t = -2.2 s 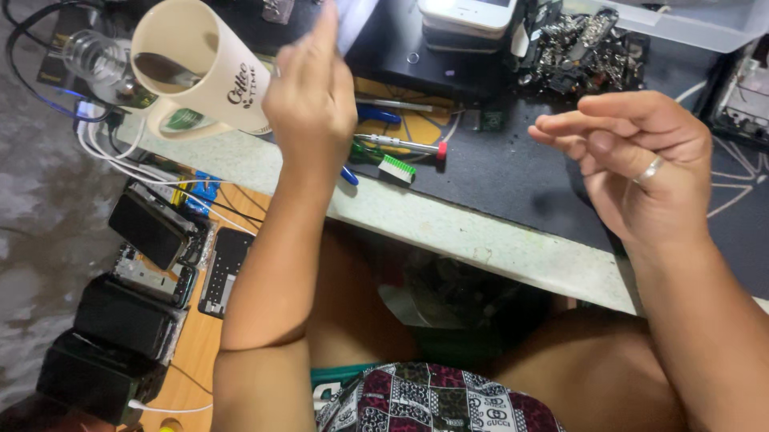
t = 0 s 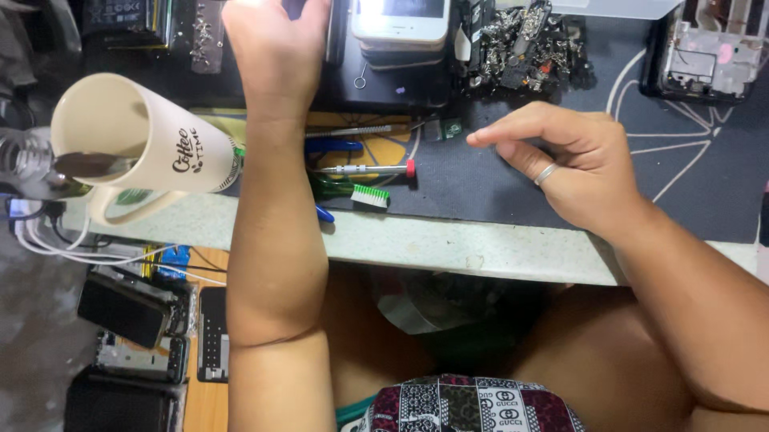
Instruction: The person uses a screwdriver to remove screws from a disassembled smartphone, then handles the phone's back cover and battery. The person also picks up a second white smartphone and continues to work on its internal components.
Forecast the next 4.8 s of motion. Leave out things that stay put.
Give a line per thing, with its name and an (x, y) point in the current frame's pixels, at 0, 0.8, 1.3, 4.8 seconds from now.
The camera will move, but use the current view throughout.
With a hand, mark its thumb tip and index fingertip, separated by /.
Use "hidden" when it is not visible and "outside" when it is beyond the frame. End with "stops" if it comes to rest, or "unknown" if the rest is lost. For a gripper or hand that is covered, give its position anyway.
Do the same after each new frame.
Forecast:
white and gold iPhone: (400, 17) (401, 20) hidden (484, 185)
left hand: outside (334, 12)/(304, 13) outside/(307, 11) unknown
right hand: (497, 143)/(481, 135) (431, 64)/(405, 36) (537, 20)/outside (501, 252)/(512, 177)

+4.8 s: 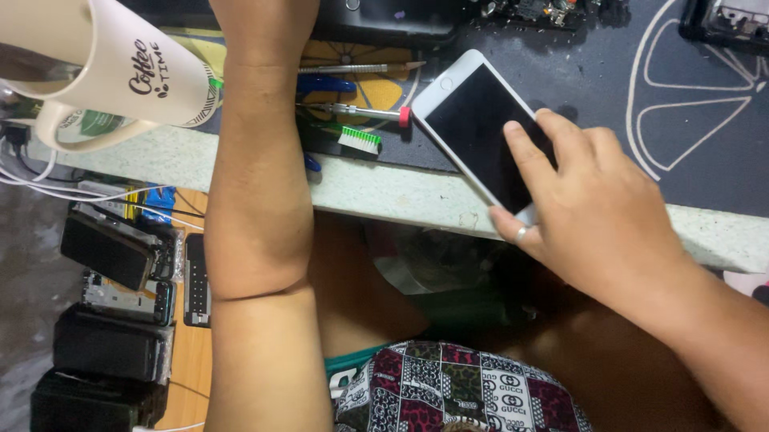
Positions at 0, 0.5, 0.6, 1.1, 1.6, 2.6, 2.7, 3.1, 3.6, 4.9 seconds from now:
white and gold iPhone: (493, 142) (560, 95) (559, 99) (564, 90) (558, 108) (577, 125) (607, 95) (544, 100) (576, 180) (570, 180)
right hand: (500, 215)/(519, 131) (603, 146)/(592, 101) (602, 150)/(591, 101) (600, 131)/(608, 96) (572, 132)/(602, 89) (588, 131)/(605, 104) (645, 108)/(662, 105) (540, 147)/(541, 123) (541, 132)/(544, 128) (543, 146)/(533, 122)

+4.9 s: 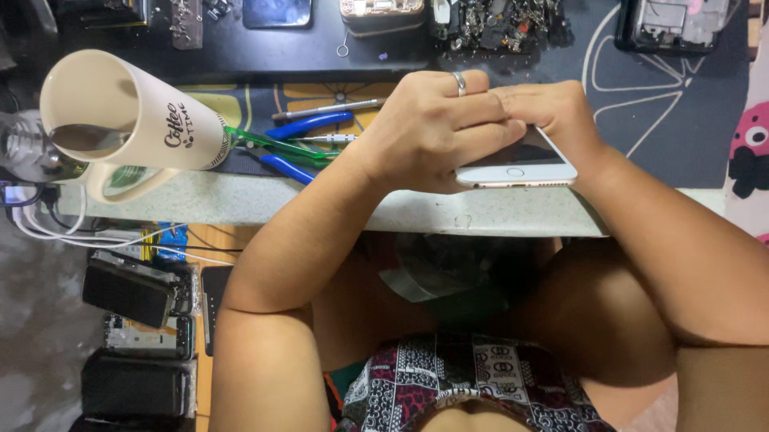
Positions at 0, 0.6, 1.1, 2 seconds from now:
white and gold iPhone: (519, 158) (520, 148) (562, 145) (526, 171)
left hand: (483, 161)/(514, 134) (483, 150)/(460, 132) (289, 17)/(308, 17) (309, 128)/(291, 122)
right hand: (496, 134)/(483, 114) (528, 158)/(492, 101) (535, 149)/(535, 112) (511, 179)/(516, 154)

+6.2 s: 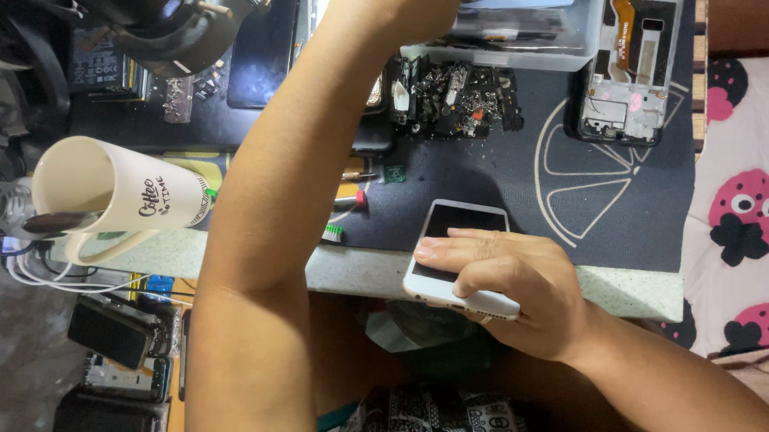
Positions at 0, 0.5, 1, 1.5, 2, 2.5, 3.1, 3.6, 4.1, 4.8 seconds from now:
white and gold iPhone: (463, 252) (464, 253) (465, 255) (469, 249) (494, 219) (493, 221) (494, 219) (492, 217) (491, 209) (501, 190)
metal craft knife: (363, 176) (363, 176) (363, 176) (363, 176) (363, 176) (363, 176) (363, 176) (363, 176) (363, 176) (308, 193)
right hand: (443, 302)/(461, 280) (446, 301)/(464, 279) (451, 305)/(463, 282) (451, 275)/(475, 246) (460, 207)/(466, 199) (450, 214)/(461, 199) (453, 217)/(460, 197) (454, 211)/(456, 195) (450, 209)/(455, 190) (471, 202)/(479, 180)

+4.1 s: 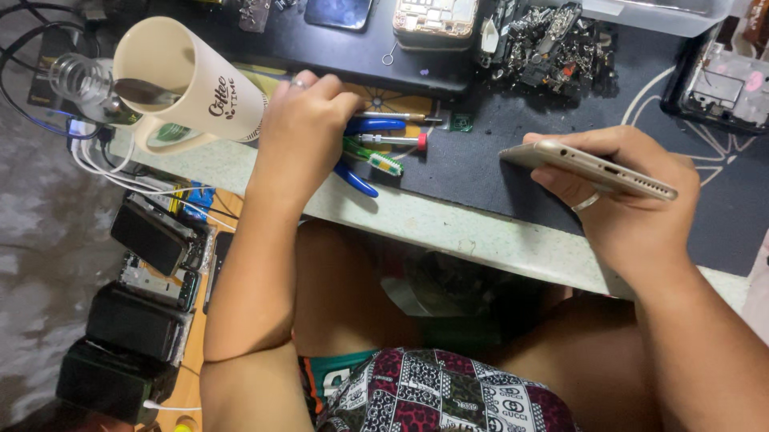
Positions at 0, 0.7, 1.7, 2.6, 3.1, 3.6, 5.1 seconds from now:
white and gold iPhone: (586, 168) (593, 155) (614, 111) (541, 214) (560, 184) (565, 185) hidden
silver phone chassis with label: (434, 17) (434, 17) (434, 17) (434, 17) outside outside outside
metal craft knife: (390, 115) (390, 114) (388, 98) (399, 106) stops
left hand: (342, 111)/(357, 105) (350, 108)/(354, 107) (333, 100)/(352, 88) (512, 215)/(528, 184) (465, 50)/outside (414, 4)/outside outside
right hand: (538, 163)/(552, 142) (557, 162)/(571, 141) (583, 122)/(591, 106) (543, 216)/(528, 176) (528, 209)/(519, 175) (524, 218)/(518, 177) unknown

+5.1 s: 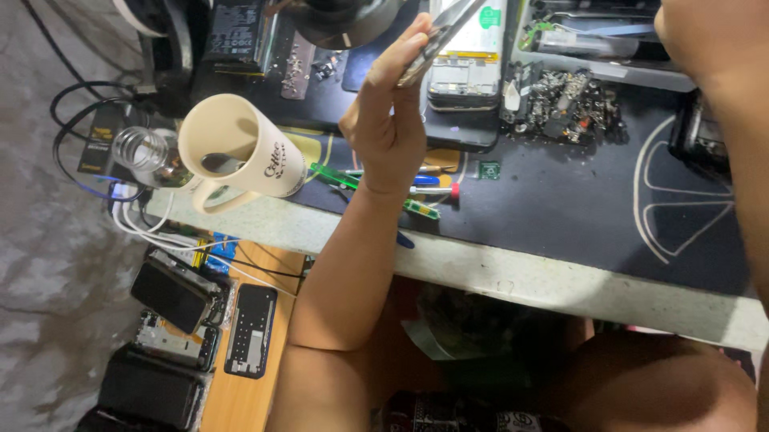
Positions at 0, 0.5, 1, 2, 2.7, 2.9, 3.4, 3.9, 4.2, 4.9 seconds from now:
silver phone chassis with label: (442, 36) (423, 43) (410, 47) (399, 44) (398, 46) (397, 47) (398, 47) (406, 45) (434, 49) (586, 137)
opened phone with white battery: (469, 50) (469, 50) (469, 50) (443, 55) hidden hidden hidden (459, 47) (483, 65) (483, 65)
left hand: (413, 67)/(417, 38) (407, 64)/(405, 36) (401, 59)/(398, 34) (395, 55)/(386, 31) (395, 51)/(389, 31) (394, 51)/(387, 29) (397, 49)/(389, 28) (398, 52)/(393, 28) (419, 57)/(424, 33) (483, 148)/(539, 140)

